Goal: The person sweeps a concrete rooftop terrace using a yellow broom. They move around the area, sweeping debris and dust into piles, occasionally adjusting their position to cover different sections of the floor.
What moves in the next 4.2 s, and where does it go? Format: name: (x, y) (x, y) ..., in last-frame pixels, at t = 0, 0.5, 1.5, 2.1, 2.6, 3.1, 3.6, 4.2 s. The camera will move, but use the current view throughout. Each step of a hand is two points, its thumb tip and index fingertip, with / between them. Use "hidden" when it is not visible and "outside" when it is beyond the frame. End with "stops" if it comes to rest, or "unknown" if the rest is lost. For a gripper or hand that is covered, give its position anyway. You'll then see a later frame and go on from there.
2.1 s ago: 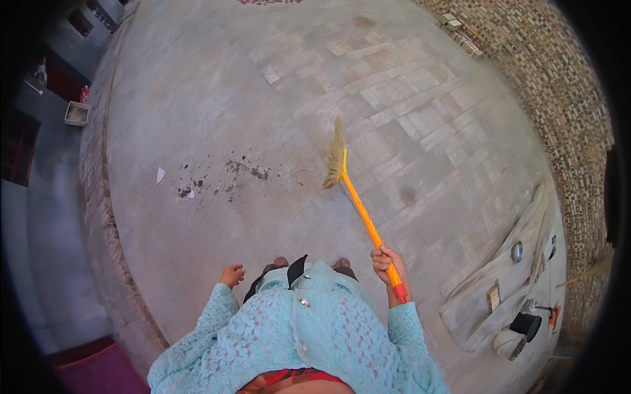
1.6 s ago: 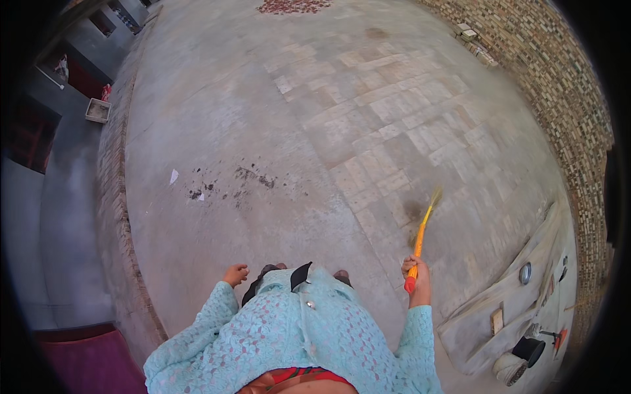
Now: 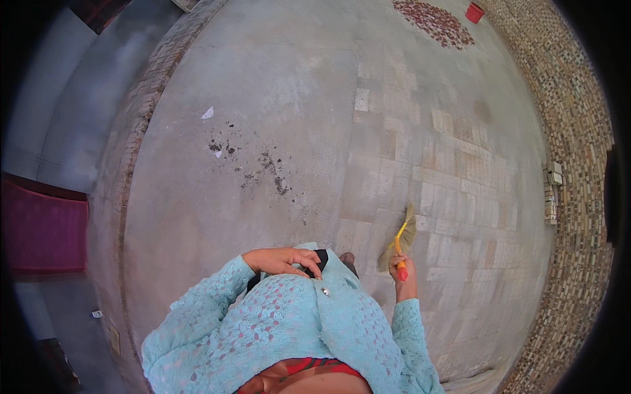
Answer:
yellow broom with orange handle: (399, 248) (361, 139) (332, 94) (285, 168) (300, 131) (307, 146) (317, 156) (253, 131)
left hand: (308, 283)/(319, 281) (317, 239)/(328, 235) (320, 160)/(322, 152) (292, 257)/(292, 257) (308, 269)/(309, 270) (303, 262)/(304, 263) (303, 265)/(304, 266) (313, 259)/(315, 259)
right hand: (401, 253)/(400, 254) (399, 165)/(396, 166) (354, 100)/(354, 102) (336, 142)/(328, 150) (331, 125)/(325, 127) (365, 134)/(355, 137) (352, 132)/(347, 138) (316, 122)/(303, 125)

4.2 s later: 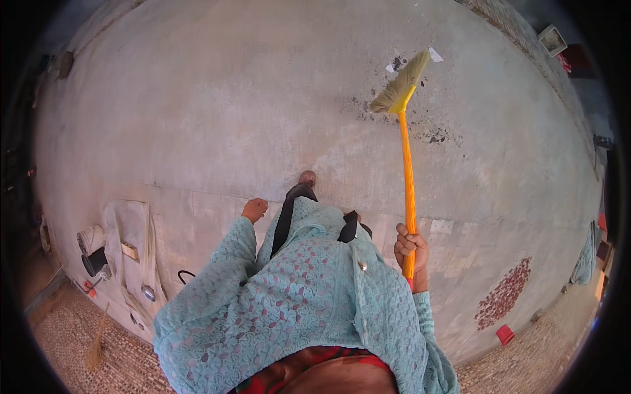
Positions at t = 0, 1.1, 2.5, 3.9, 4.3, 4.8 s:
yellow broom with orange handle: (407, 153) (464, 150) (439, 154) (419, 71) (482, 79) (434, 41)
left hand: (266, 205)/(267, 205) (274, 192)/(274, 192) (298, 185)/(297, 184) (298, 117)/(298, 119) (324, 102)/(324, 104) (316, 109)/(316, 113)
right hand: (410, 237)/(409, 216) (454, 199)/(456, 186) (455, 214)/(451, 203) (448, 98)/(441, 96) (489, 106)/(487, 100) (463, 84)/(459, 80)

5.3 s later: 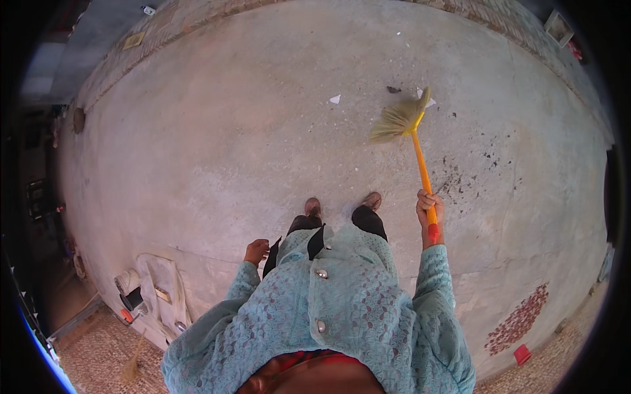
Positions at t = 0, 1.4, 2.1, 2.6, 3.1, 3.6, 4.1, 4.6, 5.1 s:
yellow broom with orange handle: (419, 156) (418, 177) (403, 186) (367, 144) (236, 152) (296, 173) (324, 149) (283, 185) (354, 183)
small white paper scrap: (335, 99) (335, 99) (335, 99) (335, 99) (335, 99) (335, 99) (394, 88) hidden hidden
left hand: (267, 243)/(269, 243) (287, 199)/(290, 194) (294, 203)/(296, 197) (345, 217)/(346, 214) (253, 205)/(252, 206) (308, 217)/(304, 220) (299, 214)/(305, 207) (272, 242)/(272, 238) (307, 227)/(314, 225)
right hand: (430, 196)/(426, 191) (425, 240)/(418, 220) (413, 219)/(410, 216) (339, 183)/(352, 165) (386, 211)/(388, 201) (392, 232)/(394, 222) (398, 224)/(401, 215) (399, 240)/(402, 232) (407, 240)/(409, 233)

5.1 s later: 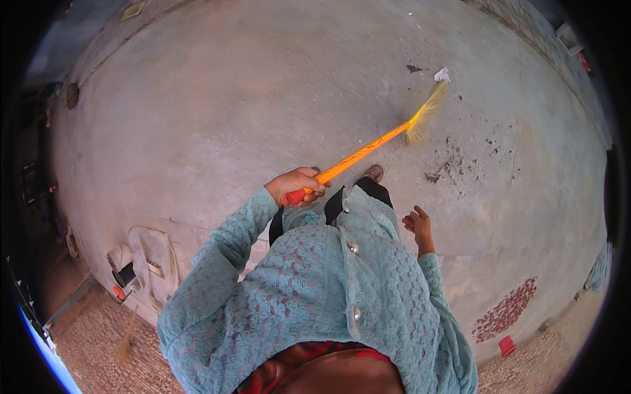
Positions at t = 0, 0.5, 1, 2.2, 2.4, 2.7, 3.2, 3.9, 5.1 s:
yellow broom with orange handle: (373, 147) (343, 132) (337, 135) (253, 116) (266, 115) (353, 108) (435, 102) (439, 88) (465, 57)
left hand: (321, 190)/(328, 188) (312, 189)/(315, 184) (276, 207)/(285, 198) (255, 187)/(253, 180) (272, 172)/(268, 168) (340, 166)/(336, 161) (413, 166)/(410, 159) (336, 95)/(340, 98) (316, 97)/(313, 97)
right hand: (412, 213)/(414, 207) (403, 214)/(405, 207) (402, 213)/(405, 206) (396, 200)/(398, 193) (399, 203)/(400, 197) (403, 185)/(403, 180) (408, 117)/(409, 113) (458, 101)/(454, 99) (478, 72)/(475, 72)

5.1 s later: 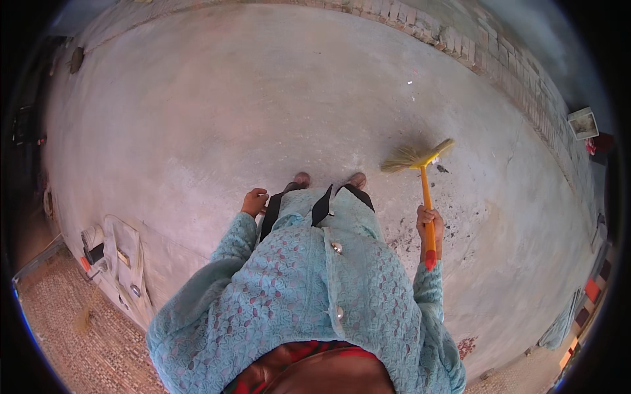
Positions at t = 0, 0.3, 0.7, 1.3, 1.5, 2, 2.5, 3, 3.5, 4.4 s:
yellow broom with orange handle: (426, 191) (385, 174) (352, 154) (443, 188) (430, 171) (429, 146) (413, 100) (371, 71) (464, 106) (419, 55)
left hand: (267, 196)/(267, 193) (262, 202)/(261, 199) (249, 208)/(250, 206) (271, 184)/(271, 181) (274, 185)/(273, 182) (272, 183)/(271, 181) (287, 136)/(287, 137) (268, 131)/(267, 131) (305, 102)/(303, 103) (288, 118)/(287, 120)
right hand: (431, 211)/(428, 210) (407, 224)/(402, 218) (372, 169)/(366, 168) (443, 219)/(441, 218) (436, 210)/(433, 208) (448, 166)/(443, 163) (442, 156)/(435, 150) (387, 85)/(381, 86) (472, 132)/(467, 127) (435, 69)/(428, 68)

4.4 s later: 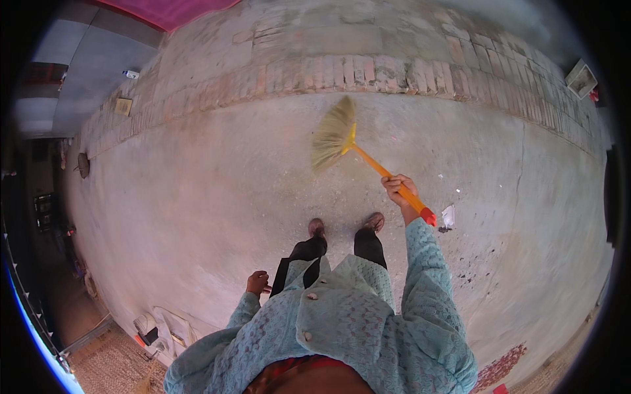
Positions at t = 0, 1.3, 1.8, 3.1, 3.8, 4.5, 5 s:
yellow broom with orange handle: (374, 164) (478, 220) (480, 167) (544, 134) (549, 220) (512, 206) (557, 217)
larger white paper scrap: (449, 217) (449, 217) (449, 217) (449, 217) (449, 217) (449, 217) (545, 208)
left hand: (267, 276)/(268, 273) (294, 221)/(294, 219) (346, 136)/(345, 136) (445, 77)/(441, 78) (464, 67)/(461, 68) (465, 57)/(461, 58) (470, 62)/(467, 63)
right hand: (395, 177)/(387, 178) (479, 241)/(479, 231) (493, 214)/(490, 196) (551, 156)/(548, 150) (541, 233)/(539, 232) (510, 204)/(508, 204) (550, 221)/(550, 219)

